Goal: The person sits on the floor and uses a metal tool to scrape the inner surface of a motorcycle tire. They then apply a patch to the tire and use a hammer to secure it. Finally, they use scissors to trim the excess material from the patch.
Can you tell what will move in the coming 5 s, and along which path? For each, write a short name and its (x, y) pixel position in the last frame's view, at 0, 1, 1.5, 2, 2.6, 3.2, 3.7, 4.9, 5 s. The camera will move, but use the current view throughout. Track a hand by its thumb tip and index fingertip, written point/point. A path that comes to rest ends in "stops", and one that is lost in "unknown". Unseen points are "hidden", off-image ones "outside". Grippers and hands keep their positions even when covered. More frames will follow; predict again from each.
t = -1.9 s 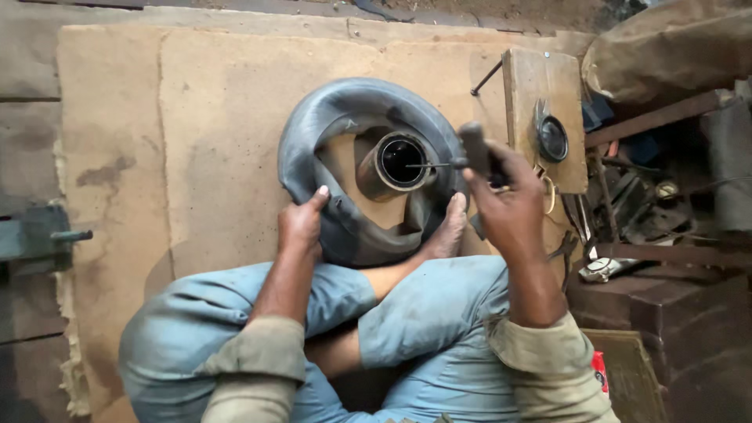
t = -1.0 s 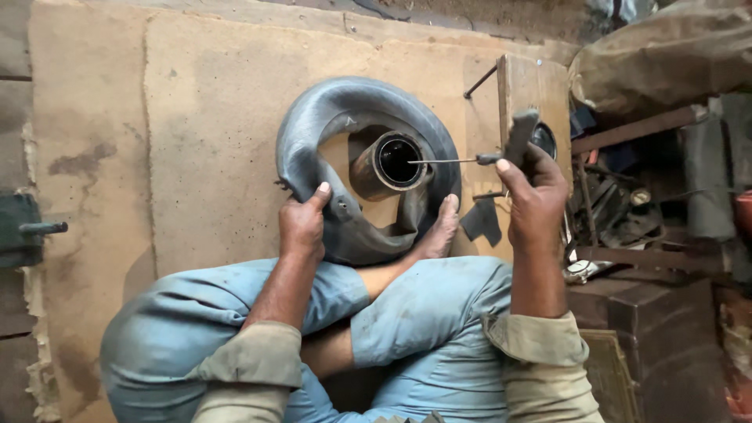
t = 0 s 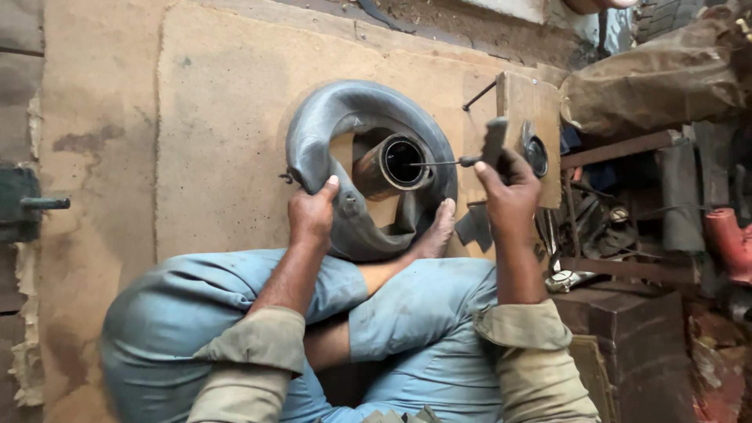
thin metal tool with dark handle: (474, 160) (496, 178) (446, 183) (438, 183) (431, 181) (428, 186) (422, 198) (414, 211) (417, 212)
left hand: (335, 178)/(327, 180) (343, 175)/(344, 174) (343, 173)/(346, 177) (346, 173)/(347, 176) (346, 173)/(344, 177) (340, 171)/(339, 189) stops
right hand: (480, 165)/(489, 149) (507, 180)/(510, 173) (459, 186)/(460, 166) (450, 185)/(454, 165) (441, 185)/(452, 161) (438, 195)/(450, 171) (428, 208)/(443, 186) (421, 224)/(436, 200) (421, 223)/(436, 200)

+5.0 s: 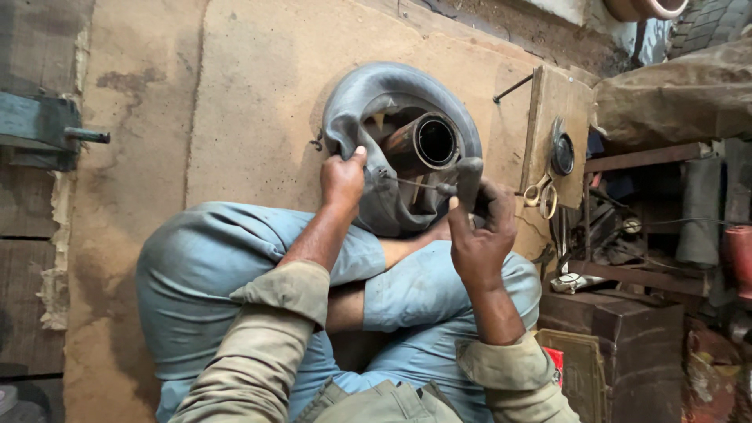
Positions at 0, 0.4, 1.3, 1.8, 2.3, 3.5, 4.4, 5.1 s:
thin metal tool with dark handle: (450, 189) (451, 173) (421, 172) (417, 177) (414, 190) (442, 181) (429, 189) (445, 176)
right hand: (453, 200)/(471, 179) (459, 183)/(475, 161) (429, 185)/(433, 157) (424, 189)/(429, 165) (423, 204)/(431, 182) (447, 193)/(461, 171) (437, 206)/(450, 181) (454, 187)/(471, 164)

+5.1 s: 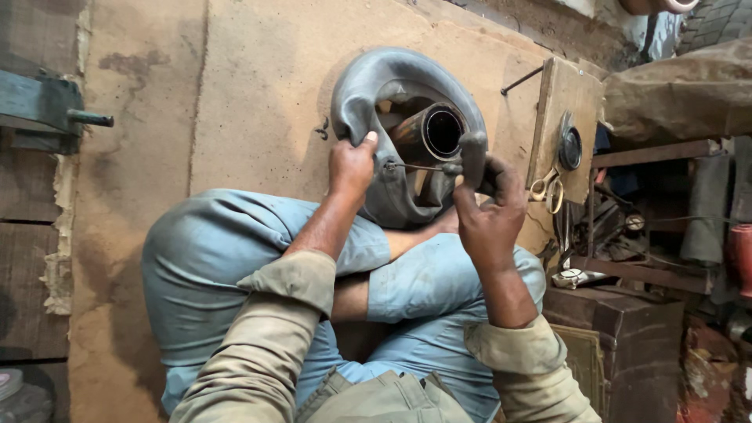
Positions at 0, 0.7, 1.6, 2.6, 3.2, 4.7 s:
thin metal tool with dark handle: (455, 168) (412, 151) (414, 233) (419, 232) (432, 228) (425, 233)
right hand: (464, 180)/(481, 156) (430, 170)/(428, 139) (412, 251)/(415, 216) (418, 253)/(421, 218) (430, 243)/(432, 210) (425, 250)/(426, 219)

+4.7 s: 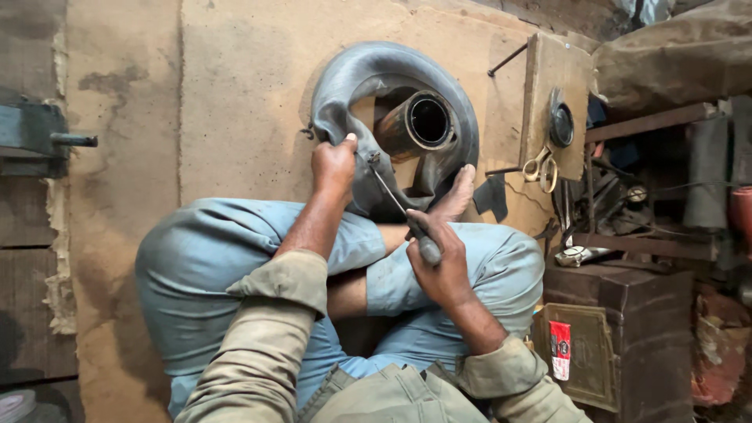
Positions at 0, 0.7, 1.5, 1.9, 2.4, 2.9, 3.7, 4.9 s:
thin metal tool with dark handle: (415, 226) (462, 113) (519, 134) (512, 140) (509, 142) (478, 161) (450, 168) (444, 169)
left hand: (354, 136)/(350, 147) (371, 138)/(353, 148) (368, 138)/(351, 148) stops
right hand: (416, 242)/(415, 212) (458, 117)/(474, 94) (525, 134)/(531, 125) (516, 141)/(523, 133) (512, 142)/(521, 132) (483, 164)/(490, 153) (452, 172)/(460, 158) (447, 176)/(457, 159)

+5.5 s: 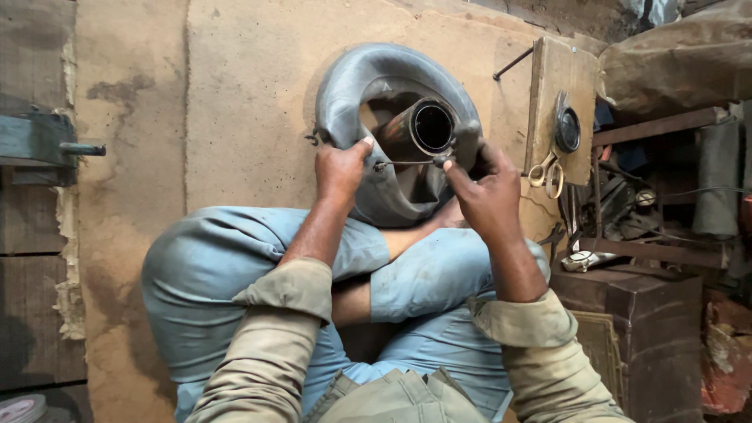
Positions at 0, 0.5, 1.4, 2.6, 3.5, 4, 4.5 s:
thin metal tool with dark handle: (444, 157) (429, 148) (417, 142) (424, 222) (420, 222) (430, 218) (455, 192)
left hand: (369, 140)/(356, 149) (370, 141)/(356, 149) (370, 142)/(358, 151) (361, 141)/(360, 153) (359, 143)/(360, 153) (364, 137)/(362, 150) (374, 137)/(374, 138)
right hand: (448, 163)/(456, 146) (437, 157)/(444, 130) (425, 151)/(431, 119) (416, 224)/(422, 207) (412, 229)/(419, 212) (422, 220)/(423, 206) (447, 195)/(443, 185)

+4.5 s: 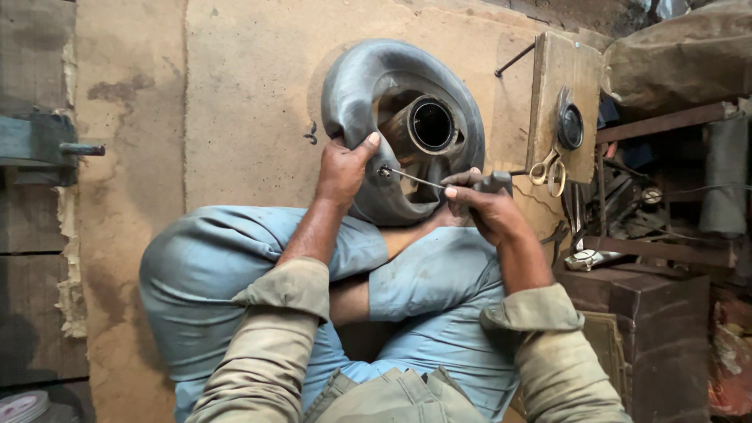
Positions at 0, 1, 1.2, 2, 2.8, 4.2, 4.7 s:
grey rubber inner tube: (348, 107) (351, 108) (351, 108) (344, 108) (331, 105) stops
thin metal tool with dark handle: (458, 189) (460, 169) (460, 169) (462, 190) (483, 181) (385, 229) (388, 230)
left hand: (376, 135)/(376, 135) (377, 137)/(372, 141) (378, 135)/(371, 142) (369, 132)/(365, 151) (351, 129)/(341, 137) (351, 140)/(342, 146) (354, 140)/(345, 146)
right hand: (450, 192)/(446, 182) (455, 177)/(452, 166) (455, 176)/(451, 165) (453, 196)/(449, 185) (487, 188)/(477, 174) (381, 246)/(389, 210) (385, 248)/(389, 213)

